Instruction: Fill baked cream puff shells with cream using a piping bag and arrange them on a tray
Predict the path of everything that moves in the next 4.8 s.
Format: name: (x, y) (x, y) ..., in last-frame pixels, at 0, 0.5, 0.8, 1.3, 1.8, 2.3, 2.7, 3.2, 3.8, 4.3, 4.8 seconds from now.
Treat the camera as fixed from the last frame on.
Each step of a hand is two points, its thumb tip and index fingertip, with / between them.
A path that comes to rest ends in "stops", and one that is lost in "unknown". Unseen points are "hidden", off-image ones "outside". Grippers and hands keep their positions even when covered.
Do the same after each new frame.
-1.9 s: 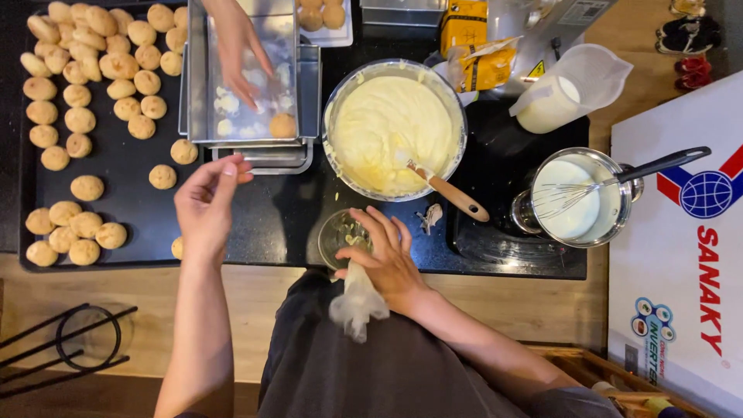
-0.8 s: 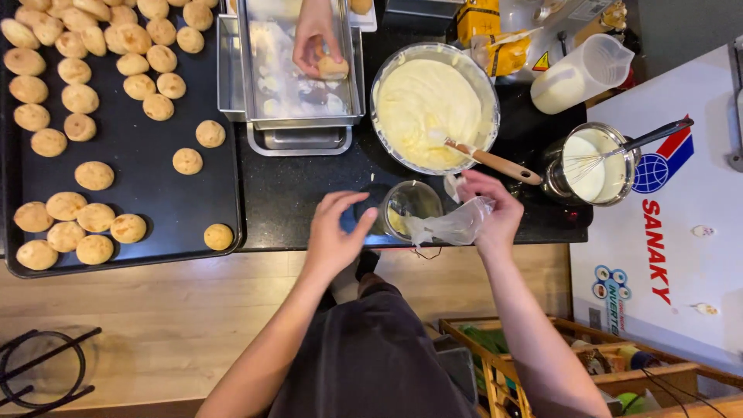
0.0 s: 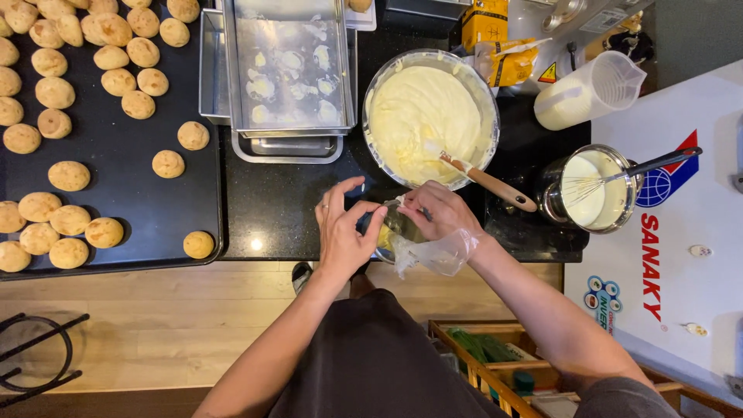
clear glass cup: (392, 230) (392, 230) (392, 230) (392, 230) (392, 230) (438, 226) (459, 224) stops
clear plastic wrap: (434, 252) (434, 252) (434, 252) (434, 252) (434, 252) (486, 235) (507, 231) stops
small crumpled tissue: (397, 203) (399, 203) (412, 193) (416, 204) (504, 191) (372, 240) (382, 214) (383, 204) (380, 203) stops
left hand: (383, 212)/(376, 209) (383, 212)/(376, 209) (388, 215)/(381, 214) (399, 221)/(390, 224) (381, 215)/(381, 210) (254, 236)/(272, 230) (269, 247)/(287, 247) (245, 266)/(270, 267) (233, 262)/(262, 264) (227, 271)/(259, 274) (226, 279)/(256, 280)
right hand: (402, 212)/(416, 207) (401, 198)/(410, 201) (414, 189)/(418, 193) (418, 206)/(426, 207) (513, 191)/(527, 185) (372, 240)/(379, 228) (389, 217)/(385, 208) (394, 209)/(380, 197) (385, 207)/(385, 198) (392, 205)/(391, 201) (373, 208)/(382, 192)

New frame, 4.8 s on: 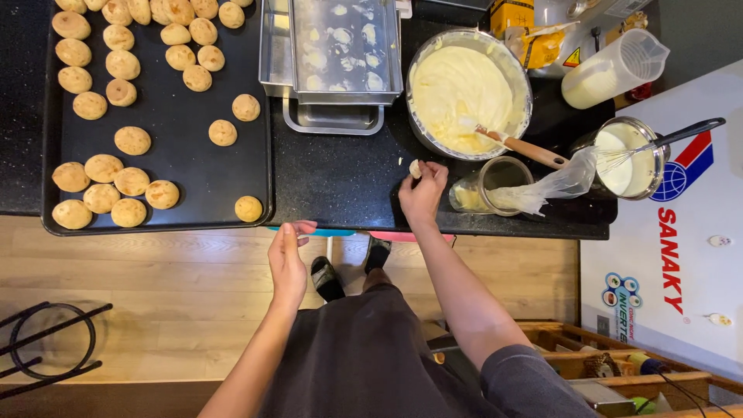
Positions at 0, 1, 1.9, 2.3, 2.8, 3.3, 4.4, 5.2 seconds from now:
small crumpled tissue: (416, 170) (438, 258) hidden hidden hidden hidden hidden hidden
opened yellow tissue pack: (539, 48) (539, 48) (539, 48) (531, 41) (557, 12) (545, 23) (568, 29) (572, 39)
beige paper tissue: hidden hidden hidden hidden outside outside outside (419, 139)
left hand: (286, 226)/(311, 232) (318, 219)/(341, 228) (371, 131)/(438, 123) (408, 79)/(464, 64) (429, 52)/(475, 36) (387, 53)/(444, 47) (343, 71)/(418, 56) (328, 93)/(391, 18)
right hand: (412, 177)/(420, 161) (434, 263)/(443, 253) (657, 224)/(649, 222) (569, 33)/(573, 12) outside outside outside (418, 129)/(420, 115)

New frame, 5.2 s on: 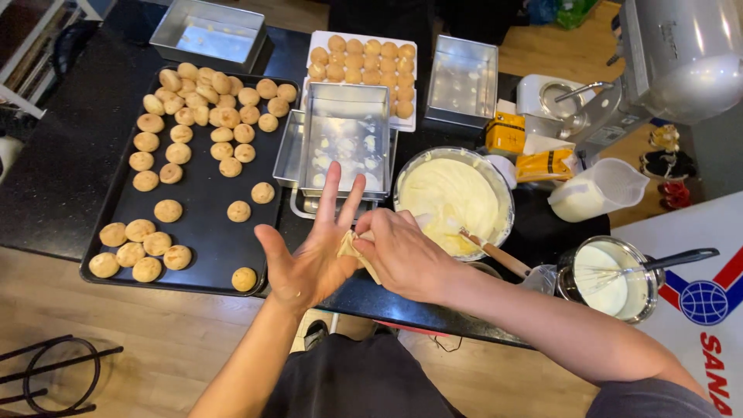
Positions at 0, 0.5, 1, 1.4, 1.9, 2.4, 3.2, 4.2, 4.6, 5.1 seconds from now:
beige paper tissue: (360, 253) (348, 270) (361, 182) (277, 238) (284, 261) (314, 262) (342, 285) (221, 280) (256, 262) (294, 243)
left hand: (248, 230)/(339, 164) (147, 316)/(315, 191) (91, 266)/(245, 165) (146, 247)/(278, 197) (146, 264)/(286, 211) (129, 270)/(284, 213) (171, 342)/(315, 232) (186, 233)/(226, 176) (131, 242)/(164, 178) (287, 276)/(264, 249)
right hand: (358, 245)/(364, 233) (361, 265)/(372, 259) (368, 160)/(349, 175) (290, 224)/(281, 200) (292, 257)/(293, 243) (322, 268)/(342, 236) (308, 261)/(314, 284) (219, 282)/(203, 240) (237, 289)/(227, 246) (305, 224)/(277, 208)

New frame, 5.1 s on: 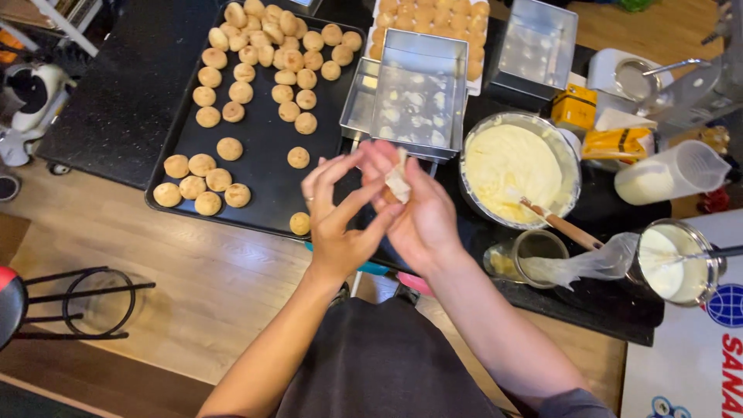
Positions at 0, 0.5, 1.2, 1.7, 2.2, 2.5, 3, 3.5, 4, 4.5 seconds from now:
clear plastic wrap: (586, 264) (586, 264) (586, 264) (586, 264) (586, 264) (586, 264) (586, 264) (586, 264) (586, 264) (713, 240)
beige paper tissue: (398, 178) (374, 203) (358, 237) (400, 224) hidden hidden hidden (438, 294) hidden hidden
left hand: (399, 206)/(385, 175) (362, 207)/(360, 200) (382, 229)/(364, 181) (397, 241)/(404, 204) (383, 186)/(385, 188) (420, 226)/(423, 219) (415, 227)/(419, 220) (437, 301)/(455, 265) (440, 314)/(453, 286) (512, 290)/(509, 236)
right hand: (417, 158)/(382, 142) (377, 206)/(360, 203) (369, 238)/(369, 235) (404, 228)/(399, 230) (451, 229)/(404, 216) (471, 215)/(398, 206) (520, 233)/(430, 202) (436, 291)/(431, 277) outside (589, 293)/(568, 273)

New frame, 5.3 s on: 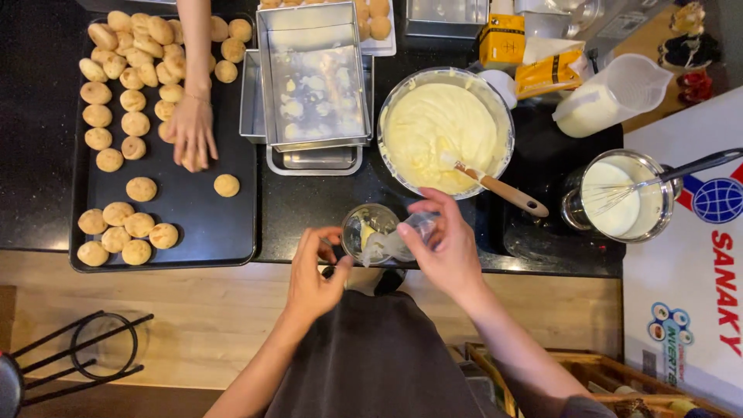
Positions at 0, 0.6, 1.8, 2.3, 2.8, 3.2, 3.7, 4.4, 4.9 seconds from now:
clear plastic wrap: (401, 239) (389, 249) (392, 242) (382, 242) (371, 230) (369, 233) (381, 239) stops
beige paper tissue: (550, 49) (550, 49) (550, 49) (550, 49) (550, 49) (550, 49) (548, 45) (591, 12) (554, 18)
left hand: (347, 263)/(341, 229) (334, 245)/(337, 238) (319, 250)/(322, 245) (310, 235)/(319, 239) (332, 209)/(336, 210) (307, 213)/(327, 216) (375, 139)/(368, 123) (522, 84)/(518, 66) (548, 32)/(546, 28)
right hand: (406, 231)/(425, 196) (430, 252)/(431, 229) (455, 220)/(452, 221) (463, 236)/(442, 244) (416, 219)/(405, 224) (430, 222)/(421, 234) (563, 38)/(575, 11) outside (546, 45)/outside

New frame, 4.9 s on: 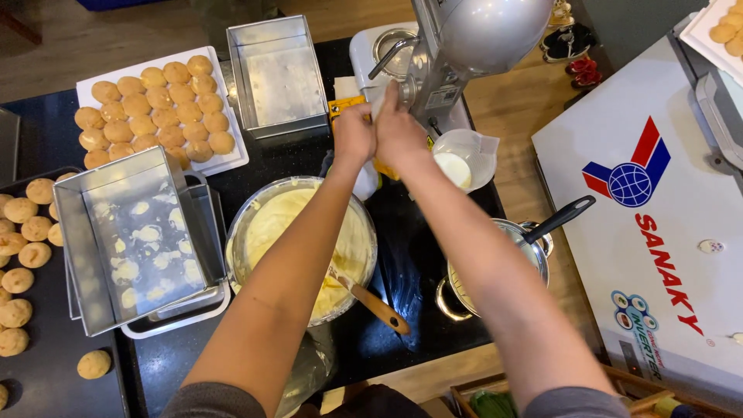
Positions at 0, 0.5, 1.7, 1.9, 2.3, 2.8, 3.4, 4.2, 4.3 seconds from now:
opened yellow tissue pack: (387, 167) (416, 142) (276, 291) stops
beige paper tissue: (377, 104) (310, 102) outside outside outside outside outside outside outside
left hand: (378, 117)/(377, 112) (296, 93)/(302, 100) outside outside outside outside outside outside outside
right hand: (380, 132)/(400, 77) (366, 122)/(380, 100) outside outside outside outside outside outside outside

